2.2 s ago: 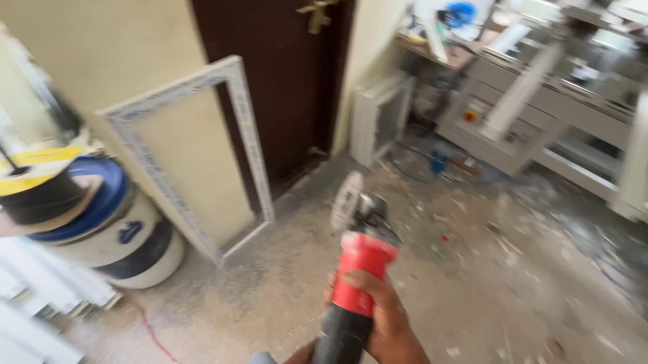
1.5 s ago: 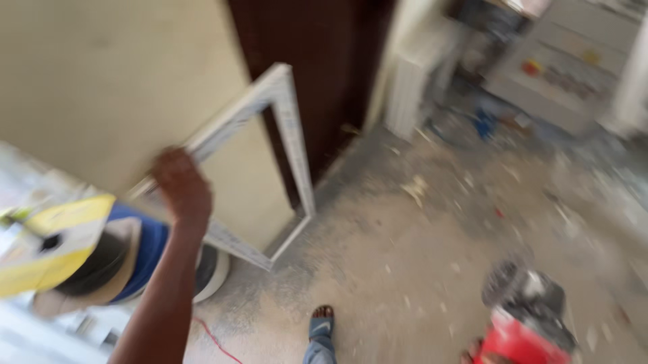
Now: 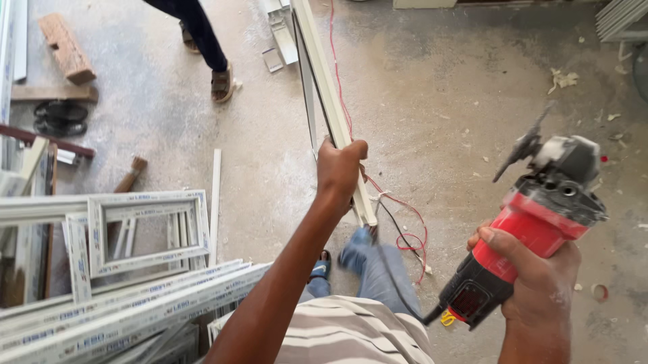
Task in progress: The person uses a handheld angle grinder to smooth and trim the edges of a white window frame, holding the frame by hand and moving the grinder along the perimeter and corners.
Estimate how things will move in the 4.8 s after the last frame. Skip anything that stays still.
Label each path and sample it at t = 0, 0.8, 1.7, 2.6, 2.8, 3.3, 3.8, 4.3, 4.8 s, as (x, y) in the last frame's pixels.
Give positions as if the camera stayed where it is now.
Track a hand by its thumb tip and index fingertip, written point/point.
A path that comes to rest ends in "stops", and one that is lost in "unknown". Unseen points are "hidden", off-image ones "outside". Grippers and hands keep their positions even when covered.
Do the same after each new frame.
red and black angle grinder: (522, 229) outside outside outside outside outside outside outside outside
white window frame: (326, 111) (353, 224) (315, 283) (358, 221) (348, 210) (342, 203) (349, 194) (355, 192) (353, 190)
left hand: (361, 149)/(349, 145) (398, 220)/(375, 213) outside (411, 204)/(385, 218) (412, 188)/(387, 209) (433, 203)/(406, 217) (439, 205)/(411, 224) (443, 208)/(416, 224) (448, 210)/(419, 226)
right hand: (492, 233)/(510, 208) outside outside/(581, 340) outside outside outside outside outside outside

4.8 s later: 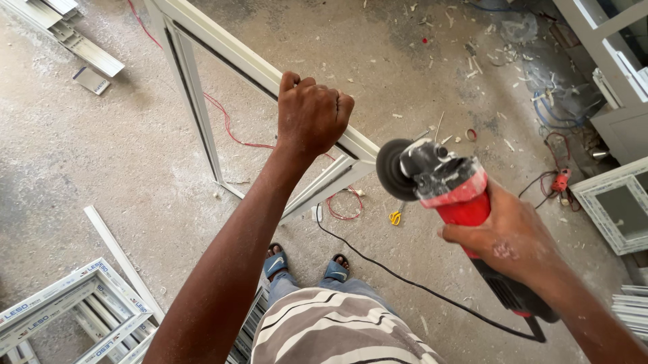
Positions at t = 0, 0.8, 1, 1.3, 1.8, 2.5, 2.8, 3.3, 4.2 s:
red and black angle grinder: (464, 209) (404, 227) (393, 221) (381, 213) (380, 205) (398, 215) (413, 217) (378, 180) (348, 162)
white window frame: (258, 116) (256, 117) (259, 107) (263, 107) (266, 105) (281, 106) (275, 105) (276, 109) (287, 104)
left hand: (341, 92)/(328, 122) (324, 74)/(314, 103) (324, 71)/(315, 100) (324, 71)/(315, 101) (326, 68)/(318, 98) (339, 93)/(324, 91) (313, 92)/(329, 82) (330, 78)/(337, 78) (347, 87)/(357, 90)
right hand: (440, 236)/(467, 197) (393, 228)/(392, 218) (384, 219)/(374, 218) (375, 210)/(366, 206) (372, 205)/(366, 200) (396, 205)/(380, 209) (406, 216)/(405, 197) (358, 188)/(387, 177) (332, 174)/(360, 162)

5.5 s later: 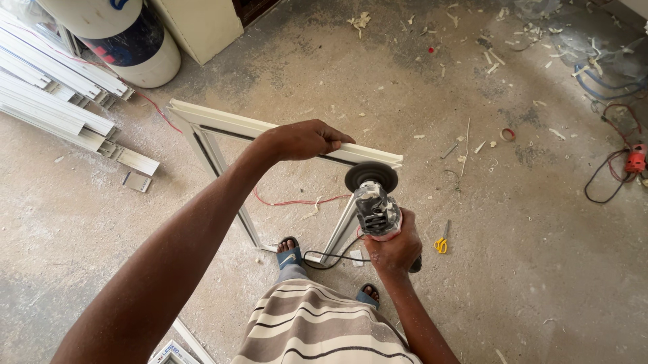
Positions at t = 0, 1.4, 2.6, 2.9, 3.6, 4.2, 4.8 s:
red and black angle grinder: (379, 212) (407, 225) (377, 223) (373, 225) (469, 271) (498, 238) (474, 276)
white window frame: (286, 182) (285, 178) (284, 183) (283, 184) (288, 183) (290, 197) (288, 197)
left hand: (339, 145)/(350, 143) (338, 137)/(343, 138) (347, 147)/(353, 147) (346, 148)/(352, 148) (351, 151)/(342, 164) (299, 170)/(241, 152) (296, 165)/(235, 159)
right hand: (369, 228)/(393, 210) (396, 236)/(426, 224) (360, 240)/(390, 225) (358, 242)/(388, 226) (455, 265)/(465, 246) (507, 213)/(468, 227) (470, 260)/(434, 274)

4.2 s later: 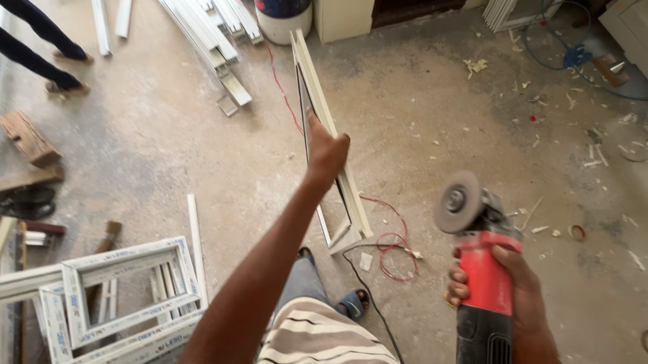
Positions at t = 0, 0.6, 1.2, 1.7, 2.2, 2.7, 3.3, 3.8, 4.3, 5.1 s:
red and black angle grinder: (484, 271) (436, 271) (425, 276) (416, 293) (412, 289) (415, 292) (418, 292) (418, 290) (421, 291) (423, 274)
left hand: (344, 133)/(308, 97) (344, 129)/(302, 105) (336, 124)/(297, 104) (330, 123)/(295, 98) (327, 122)/(293, 96) (331, 128)/(297, 98) (336, 129)/(302, 98) (337, 128)/(301, 98) (338, 129)/(303, 99) (342, 132)/(305, 102)
right hand: (503, 250)/(462, 251) (437, 251)/(404, 257) (417, 252)/(395, 259) (406, 270)/(390, 278) (401, 266)/(385, 273) (403, 271)/(390, 278) (410, 269)/(393, 276) (410, 270)/(392, 276) (415, 271)/(396, 276) (415, 251)/(396, 257)

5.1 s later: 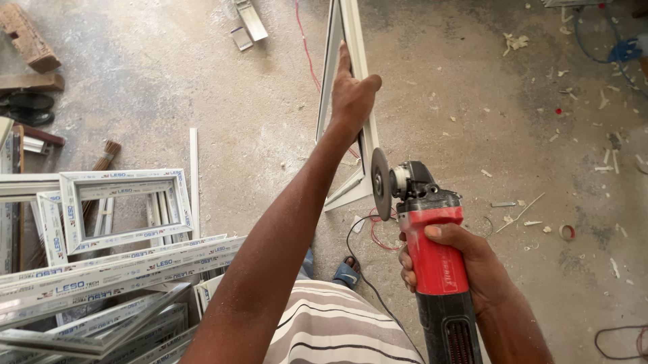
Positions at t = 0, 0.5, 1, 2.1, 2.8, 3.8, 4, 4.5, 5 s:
red and black angle grinder: (433, 255) (420, 270) (433, 286) (466, 253) (357, 196) (348, 195) (349, 195) (351, 198) (353, 210)
white window frame: (347, 106) (348, 109) (358, 105) (304, 83) (312, 75) (313, 87) stops
left hand: (372, 88)/(338, 46) (367, 87)/(332, 45) (377, 83)/(345, 31) (273, 44)/(269, 15) (324, 36)/(305, 52) (324, 42)/(303, 52) (325, 41)/(304, 50) stops
right hand: (432, 231)/(407, 233) (417, 249)/(396, 254) (434, 265)/(407, 266) (463, 237)/(450, 232) (350, 181)/(347, 178) (344, 176)/(336, 176) (344, 176)/(337, 178) (345, 183)/(338, 181) (346, 196)/(337, 189)

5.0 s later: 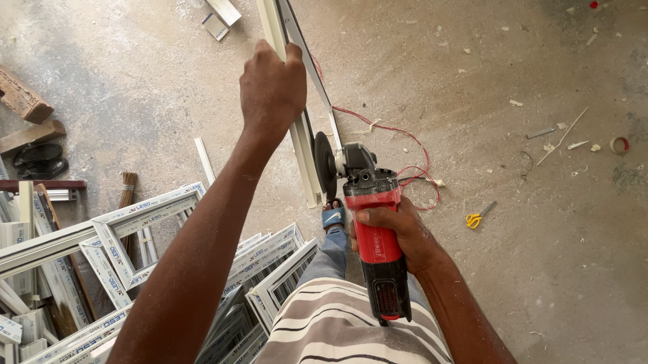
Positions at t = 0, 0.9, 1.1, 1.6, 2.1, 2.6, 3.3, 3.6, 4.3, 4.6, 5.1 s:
red and black angle grinder: (376, 227) (407, 239) (444, 244) (438, 318) (434, 317) (431, 274) (369, 240) (368, 229) (453, 236) (458, 249) (464, 253)
white window frame: (300, 103) (308, 95) (321, 88) (339, 99) (334, 95) (327, 92) (348, 78) (357, 70) (328, 71) (327, 77) (333, 82)
left hand: (292, 46)/(272, 55) (305, 40)/(281, 47) (325, 46)/(302, 42) (368, 54)/(336, 34) (367, 51)/(337, 33) (363, 48)/(329, 34) (376, 35)/(337, 26) (378, 32)/(342, 21) (342, 40)/(314, 30) (340, 42)/(311, 34) (344, 44)/(308, 33)
right hand: (364, 217)/(353, 205) (397, 232)/(386, 216) (424, 235)/(423, 218) (402, 301)/(438, 291) (397, 296)/(443, 295) (412, 265)/(437, 247) (378, 229)/(397, 210) (382, 219)/(396, 202) (469, 209)/(422, 203) (469, 221)/(418, 225) (478, 230)/(426, 231)

